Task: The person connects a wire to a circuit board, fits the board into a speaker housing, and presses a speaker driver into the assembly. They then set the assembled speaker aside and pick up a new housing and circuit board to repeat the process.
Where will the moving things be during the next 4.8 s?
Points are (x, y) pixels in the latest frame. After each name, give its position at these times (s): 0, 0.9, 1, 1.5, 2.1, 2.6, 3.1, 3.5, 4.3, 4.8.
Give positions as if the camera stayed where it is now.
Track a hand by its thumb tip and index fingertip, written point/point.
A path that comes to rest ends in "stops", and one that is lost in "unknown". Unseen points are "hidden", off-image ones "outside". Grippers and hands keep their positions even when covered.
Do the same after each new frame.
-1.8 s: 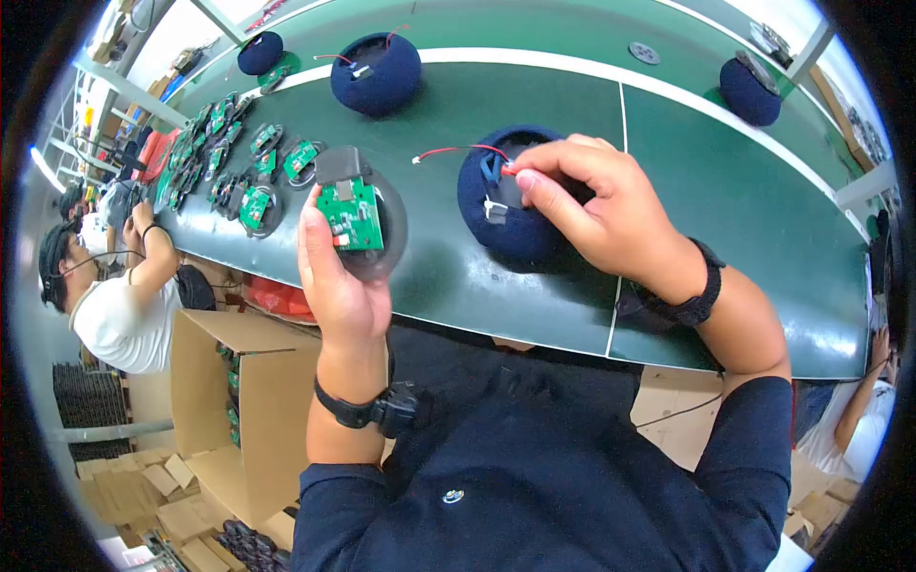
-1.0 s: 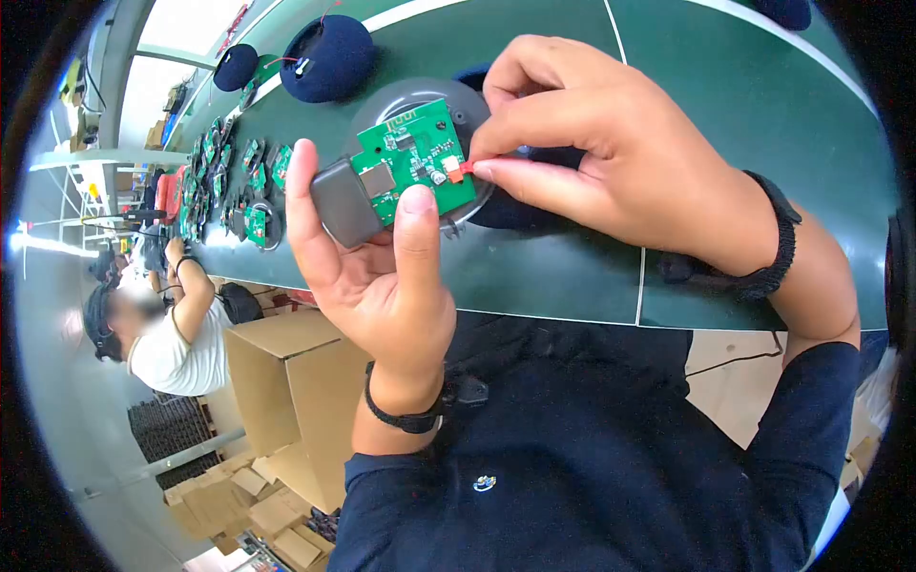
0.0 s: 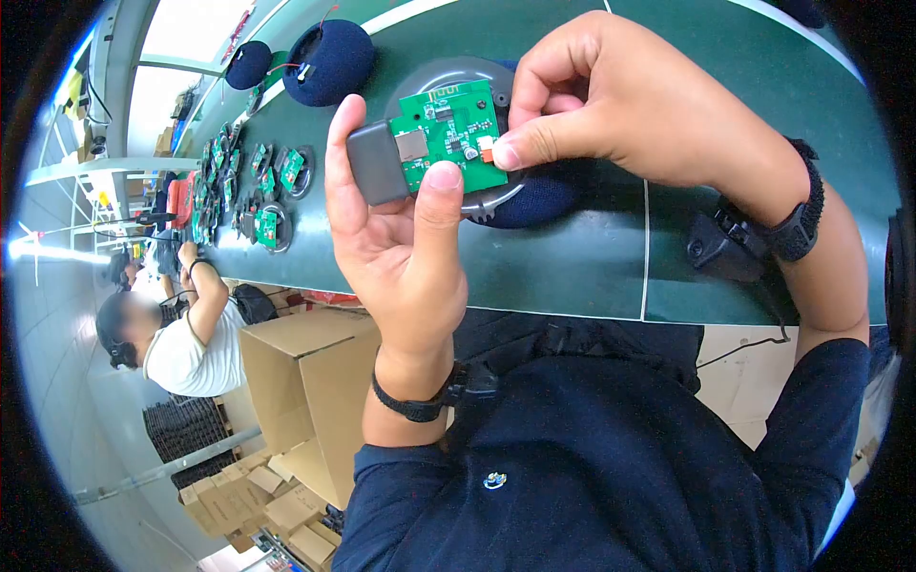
green circuit board on round gray base: (444, 140) (498, 263) (487, 240) (412, 205) (418, 189) (415, 194) (400, 198) (412, 181) (420, 169) (430, 152)
left hand: (444, 164)/(347, 105) (506, 293)/(457, 311) (505, 291)/(443, 294) (404, 229)/(340, 186) (392, 213)/(327, 176) (395, 217)/(330, 179) (403, 222)/(321, 173) (409, 212)/(318, 164) (407, 198)/(325, 143) (415, 173)/(340, 116)
right hand: (502, 159)/(547, 161) (466, 144)/(454, 96) (432, 129)/(428, 77) (443, 97)/(436, 92) (484, 167)/(464, 148) (492, 166)/(457, 158) (495, 182)/(481, 164) (502, 175)/(499, 159) (485, 169)/(503, 141) (484, 162)/(504, 153)

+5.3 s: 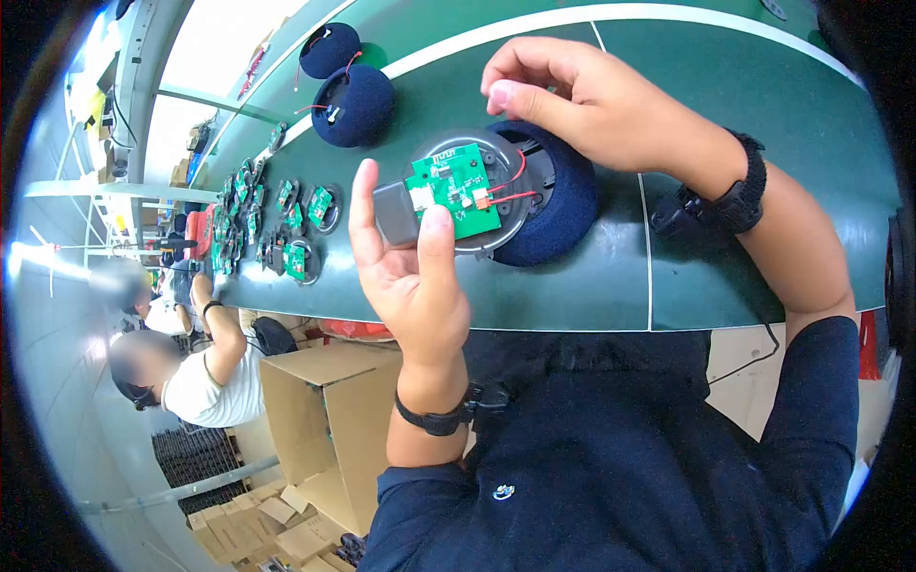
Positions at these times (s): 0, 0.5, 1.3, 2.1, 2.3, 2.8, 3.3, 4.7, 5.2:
green circuit board on round gray base: (455, 192) (471, 309) (405, 254) (354, 190) (351, 188) (382, 48) outside outside outside
navy fabric speaker housing: (535, 194) (535, 194) (535, 194) (535, 194) (514, 203) (512, 163) outside outside outside
thin black round disc: hidden (480, 145) (480, 152) (299, 58) outside outside stops
navy fabric speaker housing: (331, 50) (331, 50) (331, 50) (331, 50) (331, 50) (331, 50) (368, 5) (495, 219) (515, 207)
green circuit board on round gray base: (299, 260) (299, 260) (299, 260) (299, 260) (299, 260) (299, 260) (299, 260) (310, 271) (353, 253)
left hand: (433, 209)/(365, 163) (439, 201)/(440, 129) (440, 144)/(414, 114) (273, 76)/(284, 71) outside (473, 18)/(464, 12) (402, 31)/(379, 8) (306, 278)/(284, 286) (342, 269)/(325, 245)
right hand: (496, 108)/(495, 107) (522, 168)/(489, 122) (540, 198)/(483, 119) (545, 204)/(489, 122) (553, 214)/(488, 149) (535, 218)/(503, 120) outside (504, 207)/(539, 191) (445, 232)/(444, 218)

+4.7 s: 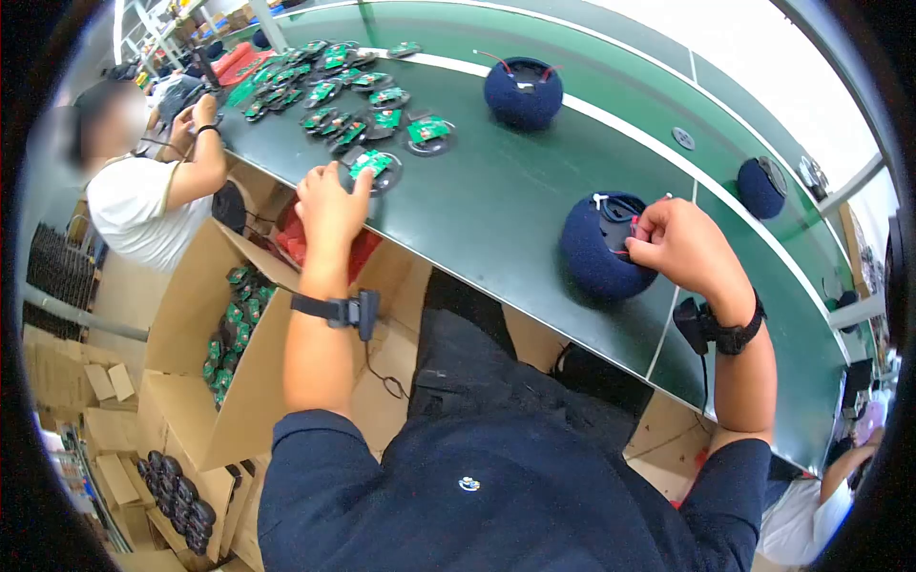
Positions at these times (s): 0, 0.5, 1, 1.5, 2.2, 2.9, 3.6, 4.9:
green circuit board on round gray base: (374, 170) (464, 187) (556, 201) (573, 214) (582, 210) (592, 211) (586, 214) (593, 216)
left hand: (363, 173)/(329, 163) (456, 190)/(434, 161) (563, 212)/(532, 162) (583, 229)/(554, 177) (597, 228)/(566, 171) (606, 227)/(574, 169) (595, 227)/(554, 169) (601, 227)/(571, 170)
right hand: (631, 243)/(650, 249) (623, 228)/(617, 220) (633, 239)/(622, 228) (623, 249)/(626, 239) (625, 245)/(632, 237) (632, 240)/(632, 245) (670, 226)/(673, 256) (680, 197)/(664, 182)

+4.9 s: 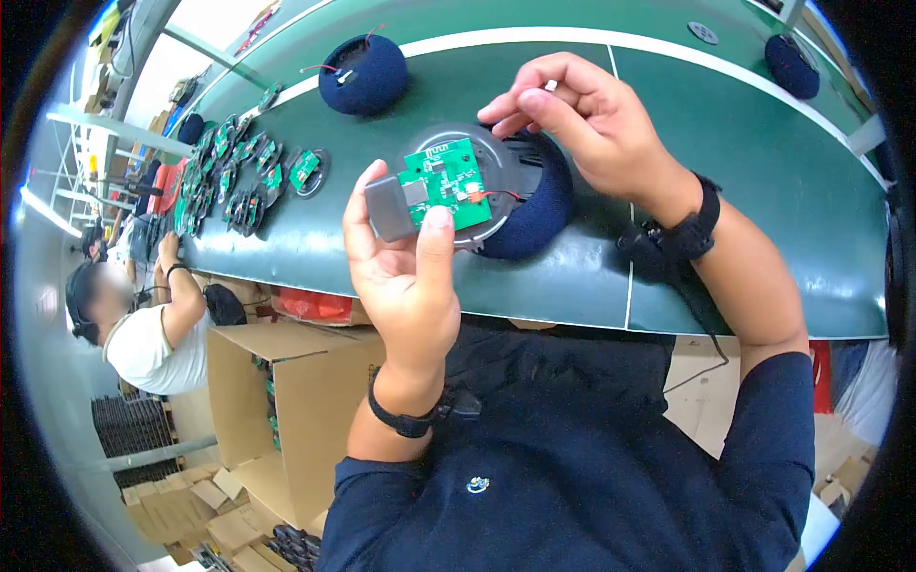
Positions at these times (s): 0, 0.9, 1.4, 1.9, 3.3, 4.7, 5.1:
navy fabric speaker housing: (518, 193) (518, 193) (518, 193) (518, 193) (518, 193) (518, 193) (492, 186)
green circuit board on round gray base: (444, 187) (443, 186) (446, 184) (455, 176) (449, 158) (489, 158) (499, 170)
thin black round disc: hidden hidden hidden hidden hidden (451, 169) (510, 162)
left hand: (434, 210)/(374, 165) (442, 206)/(374, 158) (437, 210)/(367, 160) (455, 199)/(392, 137) (440, 199)/(404, 149) (418, 165)/(422, 135) (487, 163)/(477, 128)
right hand: (528, 101)/(502, 94) (504, 160)/(491, 147) (504, 195)/(510, 175) (509, 197)/(517, 183) (535, 88)/(510, 84) (511, 220)/(466, 159) (481, 224)/(485, 75)

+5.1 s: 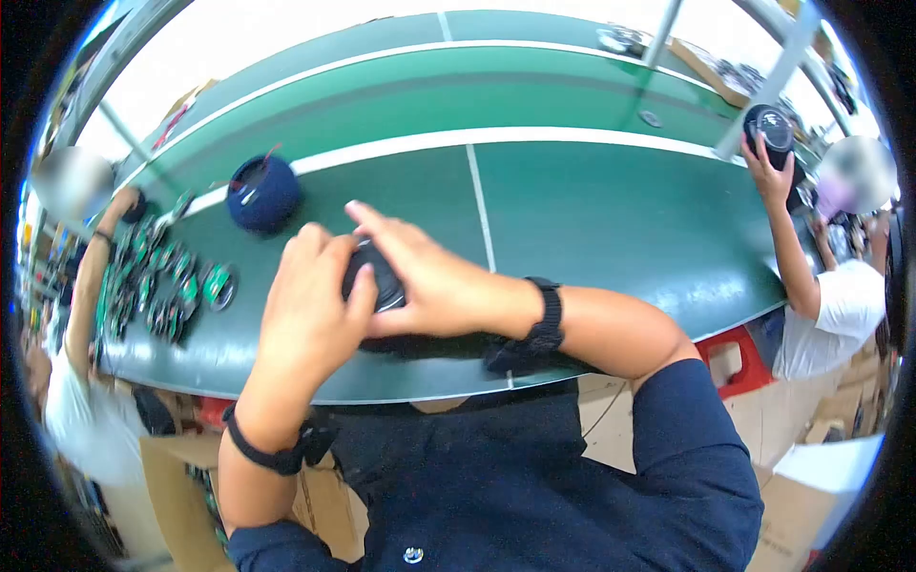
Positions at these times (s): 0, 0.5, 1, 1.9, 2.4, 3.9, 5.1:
navy fabric speaker housing: (375, 290) (393, 298) (419, 199) (510, 119) stops
green circuit board on round gray base: (375, 277) (404, 253) (423, 176) (537, 89) stops
thin black round disc: (372, 275) (479, 232) (377, 96) (366, 117) (396, 147) stops
navy fabric speaker housing: (263, 194) (263, 194) (263, 194) (263, 194) (258, 195) (369, 268) (334, 315)
green circuit board on round gray base: (218, 286) (218, 286) (218, 286) (218, 286) (218, 286) (218, 286) (236, 307)
left hand: (363, 274)/(353, 246) (329, 296)/(307, 300) (353, 116)/(346, 116) (378, 123)/(371, 119) (303, 191)/(274, 169) (244, 336)/(241, 328) (213, 300)/(212, 297)
right hand: (366, 324)/(356, 201) (364, 323)/(372, 196) (410, 257)/(401, 168) (474, 101)/(473, 116) (406, 256)/(411, 271) (410, 299)/(383, 229) (349, 322)/(343, 310)

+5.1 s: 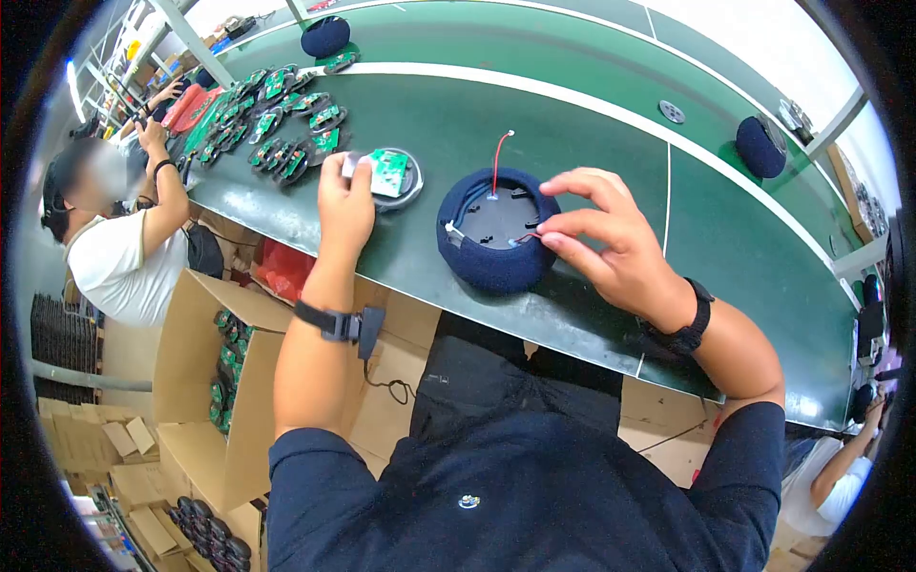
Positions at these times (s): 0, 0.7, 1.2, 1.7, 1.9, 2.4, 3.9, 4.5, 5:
navy fabric speaker housing: (498, 230) (524, 205) stops
green circuit board on round gray base: (385, 176) (465, 217) (441, 187) (480, 177) (480, 182) (510, 184) (532, 175) (512, 172) (519, 183)
left hand: (362, 158)/(359, 155) (435, 217)/(427, 187) (429, 198)/(384, 168) (473, 199)/(420, 154) (471, 201)/(420, 155) (494, 200)/(456, 142) (518, 181)/(495, 128) (497, 182)/(471, 137) (504, 199)/(458, 142)
right hand: (551, 243)/(549, 228) (548, 209)/(551, 195) (526, 174)/(516, 154) (531, 188)/(520, 174) (534, 200)/(523, 188) (546, 208)/(549, 199) (551, 210)/(557, 196) (540, 202)/(548, 208) (562, 164)/(566, 184)

